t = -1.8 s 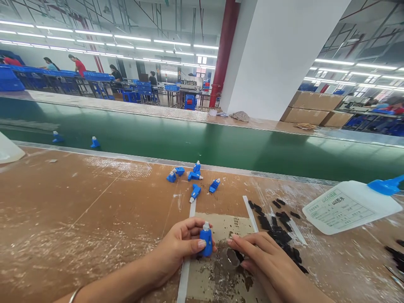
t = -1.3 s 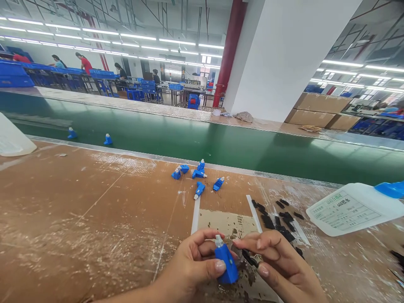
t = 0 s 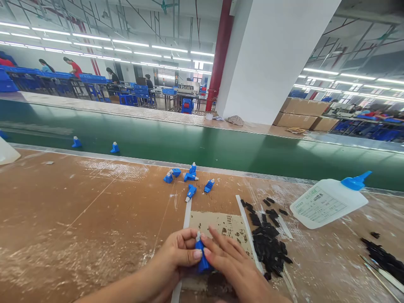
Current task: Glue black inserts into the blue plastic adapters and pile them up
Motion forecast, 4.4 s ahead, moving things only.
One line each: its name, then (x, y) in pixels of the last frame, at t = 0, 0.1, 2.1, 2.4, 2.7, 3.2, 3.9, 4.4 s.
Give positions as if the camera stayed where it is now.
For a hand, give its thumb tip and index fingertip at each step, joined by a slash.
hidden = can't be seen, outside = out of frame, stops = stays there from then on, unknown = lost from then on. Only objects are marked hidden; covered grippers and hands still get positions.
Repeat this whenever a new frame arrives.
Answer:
blue plastic adapter: (201, 255) (190, 225) (96, 182) stops
blue plastic adapter: (115, 149) (115, 149) (151, 215) (182, 228) (184, 226) (181, 224) (198, 260) (197, 265)
small black insert: hidden hidden hidden hidden (238, 225) (229, 248) (220, 266) hidden
left hand: (207, 251)/(208, 239) (195, 225)/(196, 219) (183, 209)/(180, 207) (197, 239)/(194, 231) (198, 239)/(196, 232) (198, 239)/(196, 235) (210, 284)/(216, 240) (208, 287)/(214, 240)
right hand: (215, 293)/(204, 247) (228, 226)/(222, 205) (242, 209)/(232, 211) (238, 206)/(235, 210) (241, 225)/(233, 222) (237, 253)/(222, 239) (232, 273)/(225, 256) (224, 283)/(209, 267)

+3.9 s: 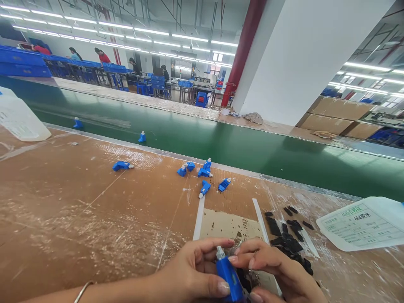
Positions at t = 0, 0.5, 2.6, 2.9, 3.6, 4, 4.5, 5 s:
blue plastic adapter: (228, 274) (224, 277) (90, 170) stops
blue plastic adapter: (142, 137) (142, 137) (171, 145) (170, 142) (254, 241) (248, 245) (243, 251) (240, 250)
left hand: (230, 295)/(234, 244) (226, 297)/(230, 243) (173, 146)/(168, 141) (178, 141)/(175, 139) (233, 240)/(231, 238) (233, 244)/(231, 239) (233, 245)/(230, 240) (234, 249)/(230, 241)
right hand: (259, 290)/(251, 269) (243, 295)/(229, 276) unknown

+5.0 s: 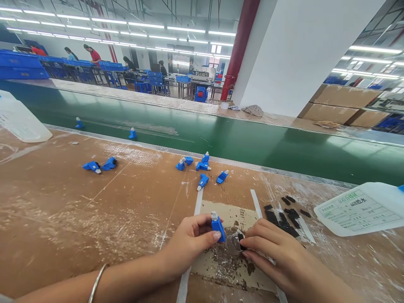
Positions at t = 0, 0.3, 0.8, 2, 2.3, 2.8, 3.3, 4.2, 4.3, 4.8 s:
blue plastic adapter: (218, 227) (218, 227) (220, 233) (227, 253) (229, 256) (228, 254) (226, 249) outside outside outside
small black insert: (242, 241) (242, 241) (245, 241) hidden hidden hidden hidden outside outside outside
left hand: (227, 235)/(226, 229) (227, 235)/(225, 231) (230, 242)/(230, 239) (233, 259)/(233, 240) (235, 261)/(233, 240) (235, 260)/(233, 239) (233, 255)/(231, 237) outside outside outside
right hand: (247, 246)/(241, 251) (249, 246)/(241, 252) (252, 247)/(243, 237) unknown

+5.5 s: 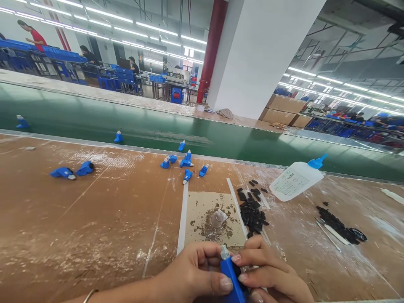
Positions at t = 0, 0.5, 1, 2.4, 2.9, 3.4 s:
blue plastic adapter: (232, 276) (211, 245) (156, 188) (159, 193) hidden hidden
blue plastic adapter: (182, 146) (182, 146) (192, 149) (208, 167) stops
small black insert: (239, 273) (217, 246) (159, 190) hidden hidden hidden
left hand: (234, 291)/(235, 274) (210, 247)/(221, 235) (166, 190)/(168, 184) (166, 193)/(164, 198) unknown
right hand: (255, 295)/(243, 285) (267, 230)/(252, 215) (193, 148)/(193, 145) (224, 170)/(223, 170) (253, 179)/(248, 178) (240, 188)/(235, 190)

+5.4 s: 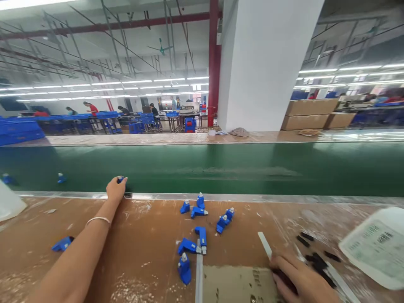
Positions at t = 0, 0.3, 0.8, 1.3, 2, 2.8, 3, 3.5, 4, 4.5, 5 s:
blue plastic adapter: (184, 269) (184, 269) (184, 269) (184, 269) (184, 269) (184, 269) (184, 269) (184, 269) (187, 270) (194, 278) (194, 276)
blue plastic adapter: (121, 179) (141, 188) outside outside outside outside outside (102, 245) stops
small black insert: hidden (284, 278) outside outside outside outside outside hidden hidden hidden hidden
left hand: (128, 174)/(126, 174) (145, 187)/(145, 185) outside outside outside outside outside (169, 253)/(173, 244) (186, 272)/(189, 267) (197, 286)/(197, 278) (200, 282)/(198, 271)
right hand: (280, 267)/(268, 268) (286, 284)/(272, 277) outside outside outside unknown

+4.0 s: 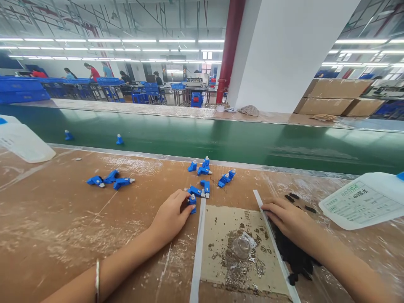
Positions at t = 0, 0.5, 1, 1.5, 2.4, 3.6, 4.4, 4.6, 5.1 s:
blue plastic adapter: (192, 204) (197, 209) (197, 209) (197, 212) (229, 266) (174, 203) (103, 195) stops
blue plastic adapter: (119, 140) (119, 140) (119, 140) (119, 140) (119, 140) (119, 140) (167, 142) (170, 141) (198, 172)
small black insert: hidden hidden (264, 215) (250, 246) (242, 266) hidden hidden hidden hidden
left hand: (191, 205)/(193, 202) (199, 212)/(200, 208) (201, 210)/(201, 205) (200, 212)/(207, 199) (233, 281)/(235, 235) (172, 204)/(175, 203) (172, 143)/(167, 140) (174, 141)/(170, 140) (195, 170)/(195, 167)
right hand: (269, 210)/(259, 212) (267, 217)/(257, 220) (265, 218)/(258, 217) (258, 250)/(238, 238) (249, 272)/(252, 268) (278, 213)/(269, 210) (283, 222)/(261, 216) (285, 227)/(260, 217) (274, 218)/(272, 225)

